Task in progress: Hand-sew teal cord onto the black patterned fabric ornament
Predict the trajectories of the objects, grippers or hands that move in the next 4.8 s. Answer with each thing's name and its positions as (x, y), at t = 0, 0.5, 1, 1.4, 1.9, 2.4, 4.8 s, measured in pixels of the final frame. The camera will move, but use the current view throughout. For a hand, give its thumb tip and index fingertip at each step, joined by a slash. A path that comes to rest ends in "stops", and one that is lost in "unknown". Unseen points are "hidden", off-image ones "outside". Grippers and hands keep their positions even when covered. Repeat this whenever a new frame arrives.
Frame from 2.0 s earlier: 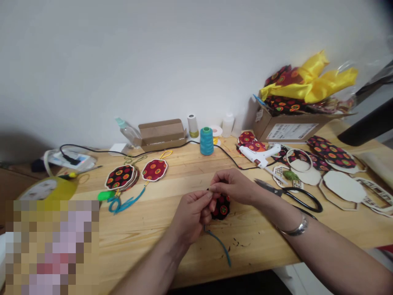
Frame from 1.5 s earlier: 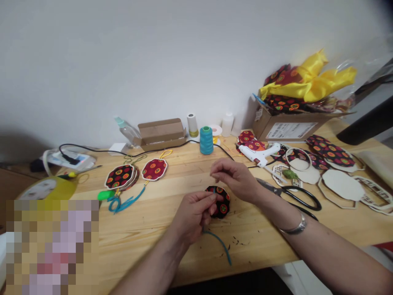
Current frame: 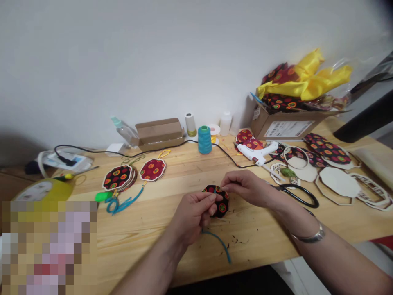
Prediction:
black-handled scissors: (294, 193) (268, 185) (281, 194) (276, 197) (261, 195) (242, 193) (290, 206)
teal cord: (211, 233) (209, 231) (209, 229) (208, 229) (205, 226) stops
left hand: (217, 194)/(222, 199) (211, 189)/(214, 193) (208, 186)/(210, 189) (207, 186)/(210, 190) (204, 185)/(208, 187) (207, 187)/(211, 191) (186, 176)/(210, 186)
right hand: (223, 188)/(223, 194) (272, 189)/(265, 184) (289, 198)/(284, 190) (282, 208)/(273, 196) unknown

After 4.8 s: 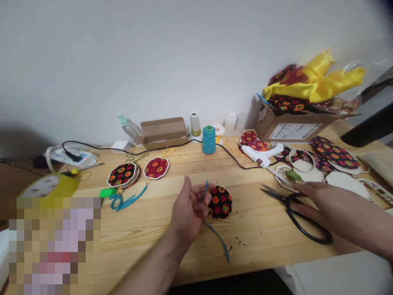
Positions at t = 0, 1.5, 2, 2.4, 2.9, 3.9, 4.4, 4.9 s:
black-handled scissors: (296, 210) (297, 203) (297, 203) (271, 192) (306, 201) stops
teal cord: (210, 227) (213, 229) (212, 228) (212, 225) (212, 225) (211, 219) (212, 222) (213, 223)
left hand: (190, 175)/(214, 186) (216, 191)/(221, 191) (215, 189)/(217, 197) (211, 186)/(213, 190) (210, 185)/(212, 190) (207, 182)/(209, 184) (213, 184)/(215, 188) (214, 184)/(216, 189)
right hand: (289, 199)/(287, 194) (215, 186)/(216, 189) (225, 186)/(222, 188) (294, 209)/(276, 200) (234, 204)/(234, 207) (218, 181)/(217, 184) (216, 190)/(212, 194) (216, 190)/(213, 194)

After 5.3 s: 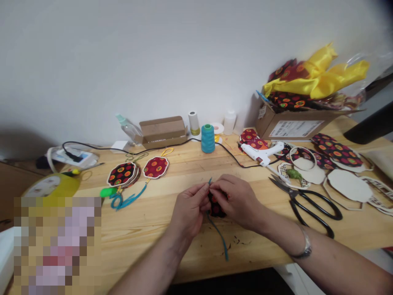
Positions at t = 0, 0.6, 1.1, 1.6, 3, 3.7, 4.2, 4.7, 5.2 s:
teal cord: (211, 222) (211, 221) (211, 222) (211, 222) (223, 173) (214, 182) (211, 207) (212, 221) (213, 221)
left hand: (211, 184)/(214, 189) (210, 184)/(212, 187) (212, 187)/(216, 188) (213, 187)/(217, 190) (205, 186)/(205, 179) (215, 189)/(215, 202) (213, 187)/(216, 198) (213, 188)/(216, 191) (215, 190)/(218, 195)
right hand: (214, 190)/(212, 192) (213, 184)/(212, 179) (212, 187)/(208, 185) (213, 186)/(212, 187) (242, 157)/(241, 162) (221, 211)/(219, 218) (218, 242)/(218, 252) (220, 273)/(221, 278) (224, 279)/(224, 284)

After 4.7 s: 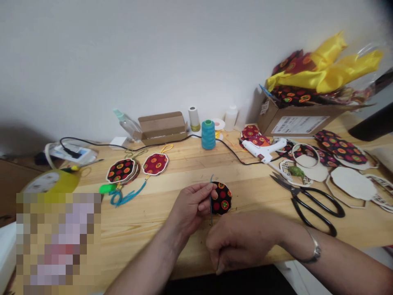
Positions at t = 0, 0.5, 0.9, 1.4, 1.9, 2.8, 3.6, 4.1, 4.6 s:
black-handled scissors: (306, 198) (306, 198) (306, 198) (306, 198) (306, 198) (306, 198) (300, 197) (293, 206) (265, 215)
teal cord: (212, 218) (213, 218) (208, 222) (210, 226) (211, 228) (211, 230) (210, 228) stops
right hand: (220, 270)/(221, 275) (224, 276)/(224, 281) (227, 280)/(219, 273) (217, 183)/(213, 163) (216, 184)/(218, 187) (224, 168)/(225, 171) (306, 206)/(305, 198) (295, 215)/(291, 200) (241, 206)/(246, 221)

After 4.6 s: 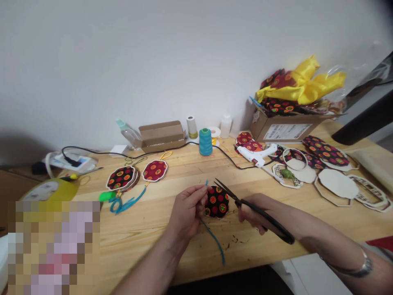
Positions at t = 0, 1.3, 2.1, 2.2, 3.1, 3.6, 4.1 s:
black-handled scissors: (255, 210) (239, 199) (242, 205) (248, 226) (272, 207) (286, 196) (286, 196)
teal cord: (208, 229) (208, 229) (205, 222) (203, 221) (206, 223) stops
left hand: (208, 187)/(211, 189) (210, 188)/(212, 191) (202, 183)/(204, 184) (198, 182)/(200, 182) (202, 184)/(204, 184) stops
right hand: (236, 206)/(243, 221) (227, 203)/(234, 215) (229, 217)/(244, 222) (236, 236)/(252, 231) (258, 190)/(259, 190) (219, 182)/(217, 185) (214, 178)/(214, 182)

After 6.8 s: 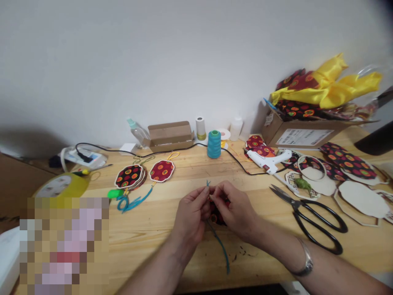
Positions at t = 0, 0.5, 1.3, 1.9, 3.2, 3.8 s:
teal cord: (213, 229) (213, 229) (213, 229) (212, 229) (220, 253) (214, 221)
left hand: (212, 188)/(215, 192) (211, 189)/(216, 194) (213, 189)/(218, 194) (213, 189)/(216, 193) (216, 192)/(213, 197) (210, 176)/(214, 176)
right hand: (216, 198)/(217, 200) (216, 196)/(217, 199) (216, 195)/(218, 199) (216, 194)/(219, 198) (214, 195)/(214, 191) (216, 184)/(215, 178)

